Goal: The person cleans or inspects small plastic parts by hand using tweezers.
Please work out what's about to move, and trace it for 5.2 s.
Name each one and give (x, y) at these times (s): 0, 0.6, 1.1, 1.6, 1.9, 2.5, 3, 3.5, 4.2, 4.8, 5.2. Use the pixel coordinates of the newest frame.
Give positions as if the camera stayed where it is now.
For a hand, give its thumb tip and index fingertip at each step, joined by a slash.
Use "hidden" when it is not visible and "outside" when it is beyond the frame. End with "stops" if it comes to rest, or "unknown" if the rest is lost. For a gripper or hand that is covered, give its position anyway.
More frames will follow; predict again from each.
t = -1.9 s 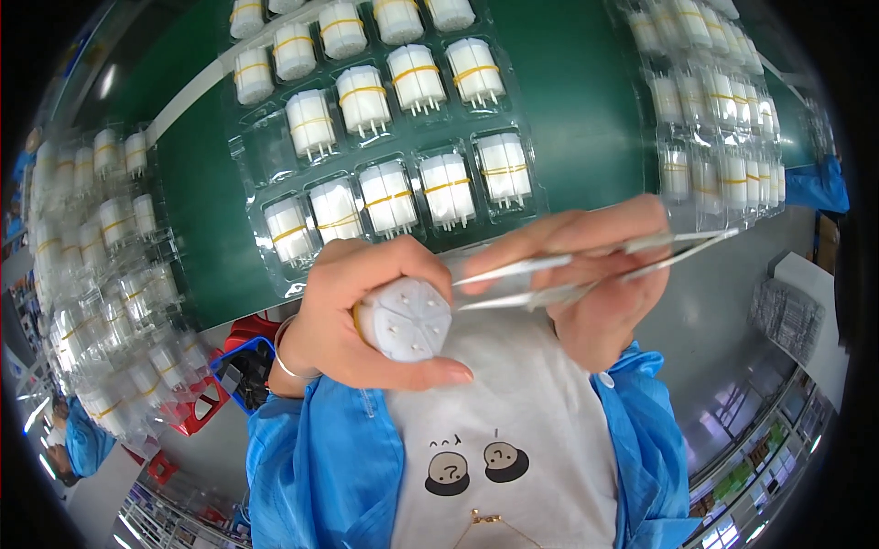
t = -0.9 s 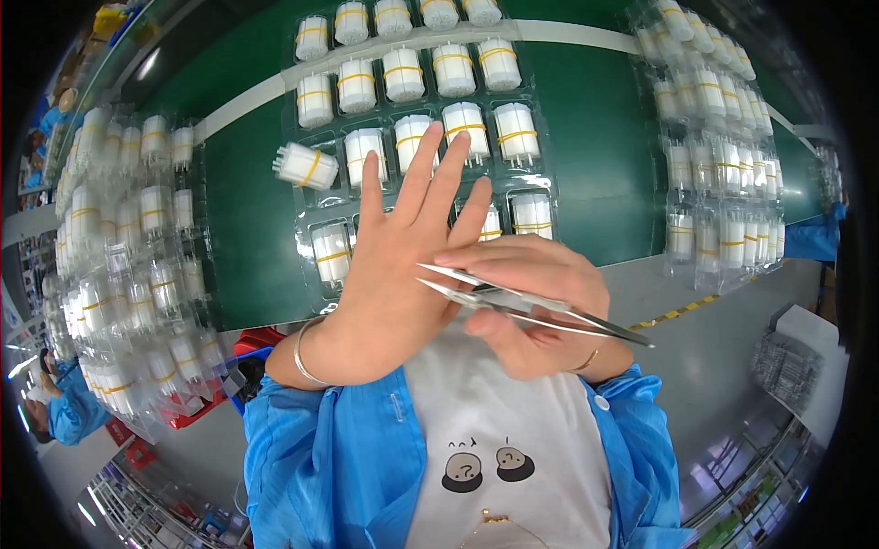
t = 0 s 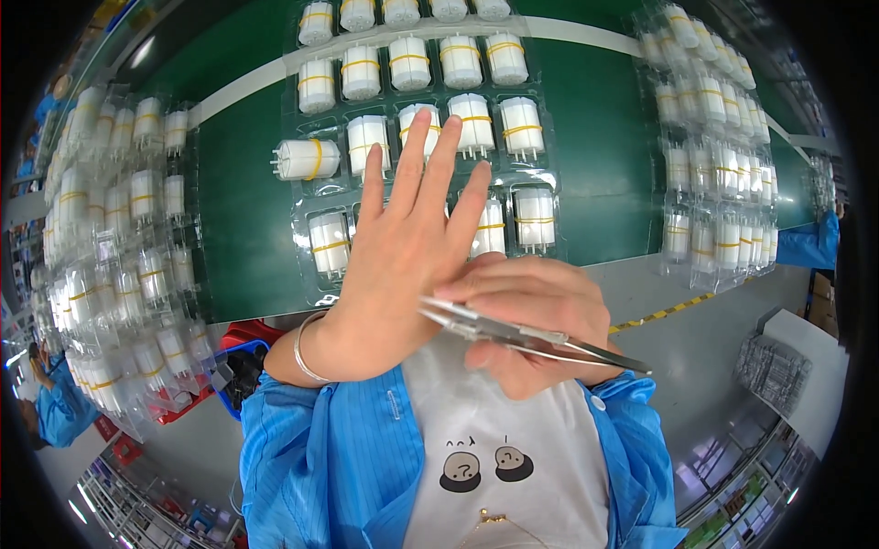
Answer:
metal tweezers with white tips: (529, 339) (529, 326) (570, 305) (569, 273) (567, 272) (573, 274) (540, 292) (520, 332) (538, 335) (552, 333) (563, 316)
bundle of white plastic parts with yellow band: (308, 159) (308, 159) (308, 159) (316, 173) (327, 160) (318, 165) stops
bundle of white plastic parts with yellow band: (367, 140) (367, 140) (367, 140) (367, 140) (367, 140) (357, 169) (393, 292) (415, 317) (427, 317) (429, 353) (440, 332)
left hand: (455, 242)/(478, 174) (456, 242)/(472, 174) (394, 193)/(372, 130) (350, 186)/(335, 154) (365, 147)/(351, 109) (389, 235)/(340, 126) (433, 343)/(437, 240) (463, 330)/(437, 279) (461, 323)/(446, 289) (476, 395)/(463, 337) (475, 362)/(466, 317)
right hand: (446, 354)/(459, 299) (453, 338)/(481, 284) (510, 329)/(533, 270) (522, 285)/(537, 245) (521, 284)/(535, 247) (528, 282)/(536, 249) (531, 322)/(523, 256) (479, 401)/(476, 314) (495, 396)/(480, 324) (513, 395)/(483, 336) (492, 364)/(486, 310)

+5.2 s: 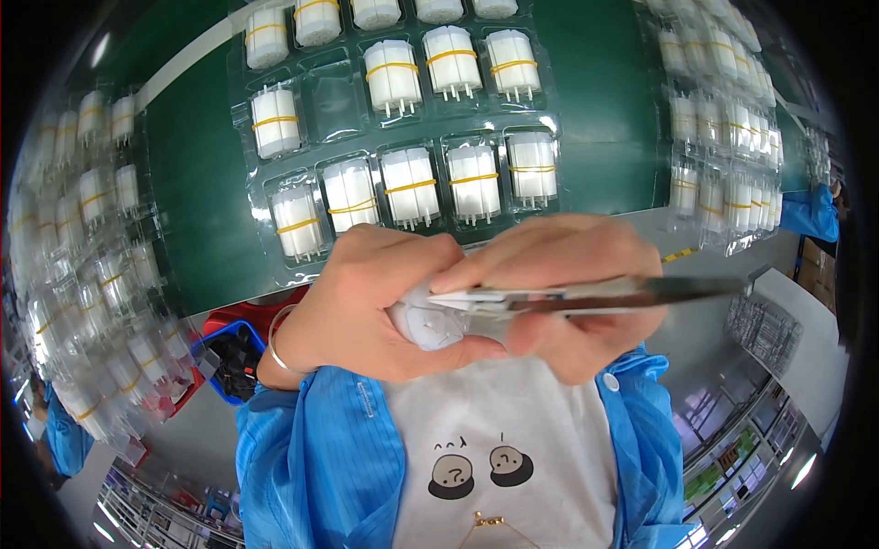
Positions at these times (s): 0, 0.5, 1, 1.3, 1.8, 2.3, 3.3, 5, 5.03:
metal tweezers with white tips: (588, 296) (589, 323) (590, 306) (600, 324) (594, 312) (598, 319) (593, 347) (605, 334) (605, 336)
bundle of white plastic parts with yellow band: (430, 314) (422, 309) (431, 301) (441, 291) (437, 337) (438, 332) (439, 323) (439, 334) (438, 337)
left hand: (473, 344)/(461, 292) (485, 348)/(461, 271) (497, 325)/(463, 266) (472, 313)/(459, 264) (486, 376)/(461, 315) unknown
right hand: (502, 366)/(486, 286) (580, 414)/(544, 287) (579, 376)/(548, 277) (485, 341)/(506, 292) (575, 369)/(516, 300) (545, 385)/(515, 311) (482, 373)/(470, 299) (564, 404)/(519, 319) (564, 407)/(520, 321)

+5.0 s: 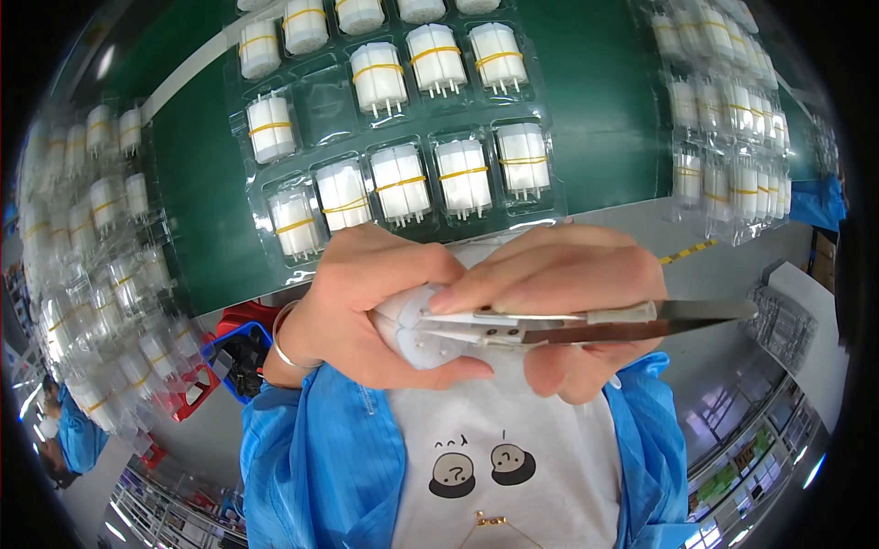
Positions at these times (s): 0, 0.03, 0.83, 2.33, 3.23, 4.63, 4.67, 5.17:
metal tweezers with white tips: (584, 325) (584, 327) (586, 333) (590, 335) (615, 335) (612, 365) (617, 361) (612, 356)
bundle of white plastic parts with yellow band: (420, 327) (419, 330) (438, 325) (437, 319) (444, 326) (449, 336) (449, 335) (446, 320)
left hand: (473, 352)/(461, 293) (472, 358)/(462, 299) (469, 373)/(447, 317) (498, 333)/(482, 278) (505, 353)/(494, 292) (505, 347)/(479, 280) (504, 347)/(478, 280) (488, 331)/(480, 264)
right hand: (538, 400)/(492, 310) (538, 403)/(493, 312) (478, 338)/(485, 300) (537, 412)/(475, 319) (581, 442)/(552, 308) (581, 458)/(570, 339) (586, 459)/(574, 339) (563, 452)/(563, 329)

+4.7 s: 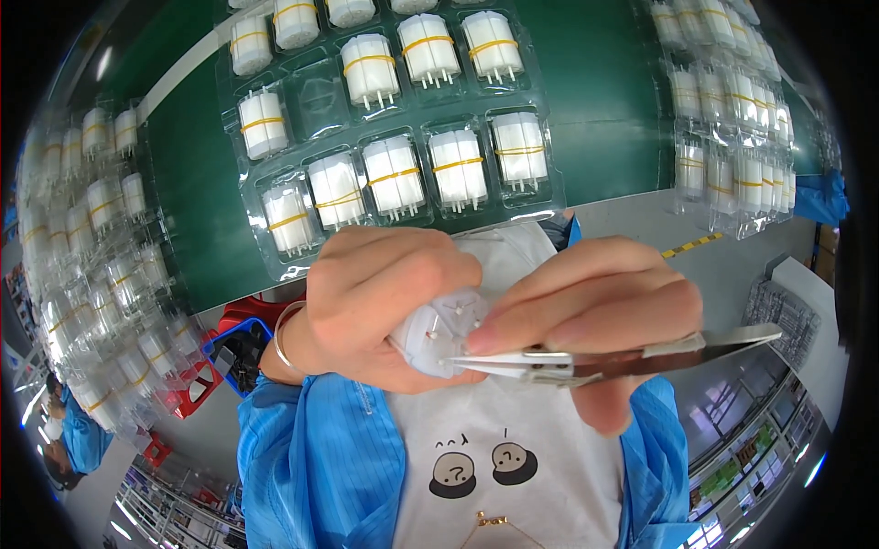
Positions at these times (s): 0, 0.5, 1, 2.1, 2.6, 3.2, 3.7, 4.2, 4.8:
metal tweezers with white tips: (613, 362) (607, 357) (588, 338) (589, 329) (595, 300) (584, 331) (597, 306) (605, 332) (592, 321)
bundle of white plastic parts with yellow band: (439, 332) (436, 317) (424, 306) (425, 342) (423, 307) (421, 309) (428, 309) (430, 306) (422, 305)
left hand: (497, 344)/(468, 275) (480, 328)/(469, 258) (459, 296)/(450, 250) (477, 383)/(452, 324) (480, 333)/(453, 280) (485, 344)/(469, 277) (493, 338)/(474, 280) (479, 329)/(467, 256) (482, 318)/(459, 263)
right hand: (578, 465)/(566, 338) (553, 457)/(553, 328) (556, 428)/(543, 306) (504, 385)/(479, 313) (486, 352)/(485, 311) (482, 371)/(457, 303) (549, 387)/(498, 274) (603, 428)/(555, 296) (572, 394)/(541, 291)

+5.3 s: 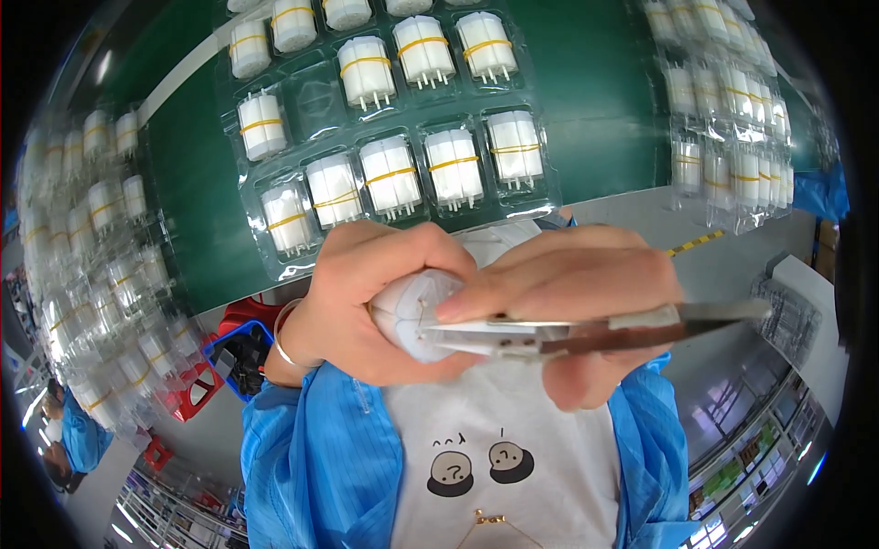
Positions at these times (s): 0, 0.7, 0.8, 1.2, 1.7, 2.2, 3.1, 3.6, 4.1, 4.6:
metal tweezers with white tips: (591, 335) (603, 336) (600, 334) (608, 262) (605, 296) (618, 233) (581, 196) (537, 272) (500, 298) (528, 322)
bundle of white plastic parts with yellow band: (419, 314) (428, 331) (431, 316) (419, 299) (393, 255) (312, 99) stops
bundle of white plastic parts with yellow band: (365, 69) (365, 69) (365, 69) (365, 69) (365, 69) (365, 69) (343, 217) (369, 268) (385, 290) (403, 294)
left hand: (469, 340)/(468, 276) (475, 367)/(467, 310) (473, 354)/(461, 303) (468, 352)/(457, 276) (459, 314)/(420, 209) (342, 121)/(340, 75) (405, 284)/(366, 134) (441, 303)/(395, 228) (429, 286)/(403, 237) (439, 300)/(425, 261)
right hand: (502, 397)/(482, 303) (510, 389)/(503, 319) (482, 358)/(474, 301) (554, 331)/(520, 244) (614, 399)/(565, 260) (602, 246)/(603, 196) (553, 217)/(551, 173) (453, 334)/(424, 247) (484, 367)/(495, 256) (466, 407)/(502, 284)

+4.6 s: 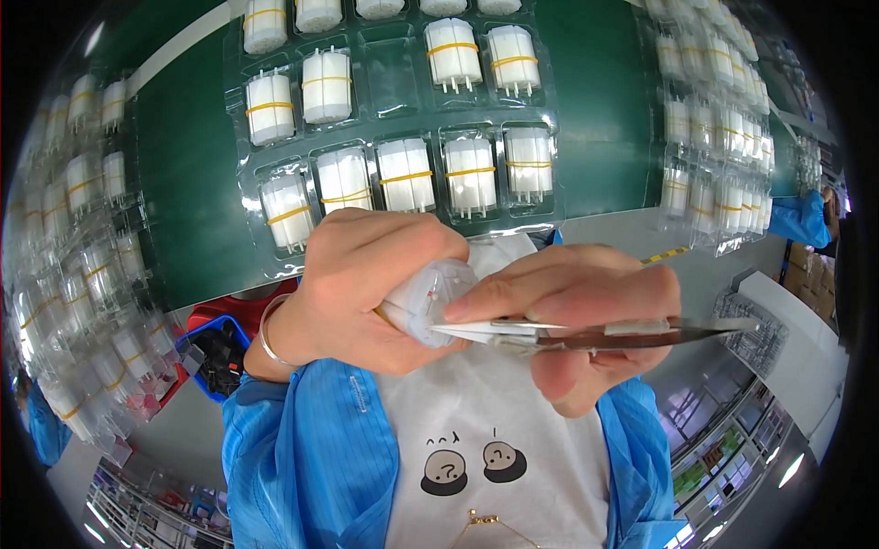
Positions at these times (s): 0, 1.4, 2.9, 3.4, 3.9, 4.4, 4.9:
metal tweezers with white tips: (588, 335) (629, 326) (606, 339) (613, 355) (630, 320) (617, 318) (621, 323)
bundle of white plastic parts with yellow band: (430, 302) (434, 304) (436, 341) (442, 341) (440, 307) stops
left hand: (461, 308)/(458, 270) (485, 348)/(477, 276) (492, 357)/(477, 310) (484, 367)/(471, 317) (485, 342)/(481, 268) (491, 319)/(465, 253) (482, 323)/(457, 247)
right hand: (530, 413)/(565, 301) (620, 408)/(601, 304) (570, 411)/(547, 326) (530, 404)/(517, 321) (596, 408)/(593, 289) (593, 387)/(582, 287) (594, 384)/(581, 291)

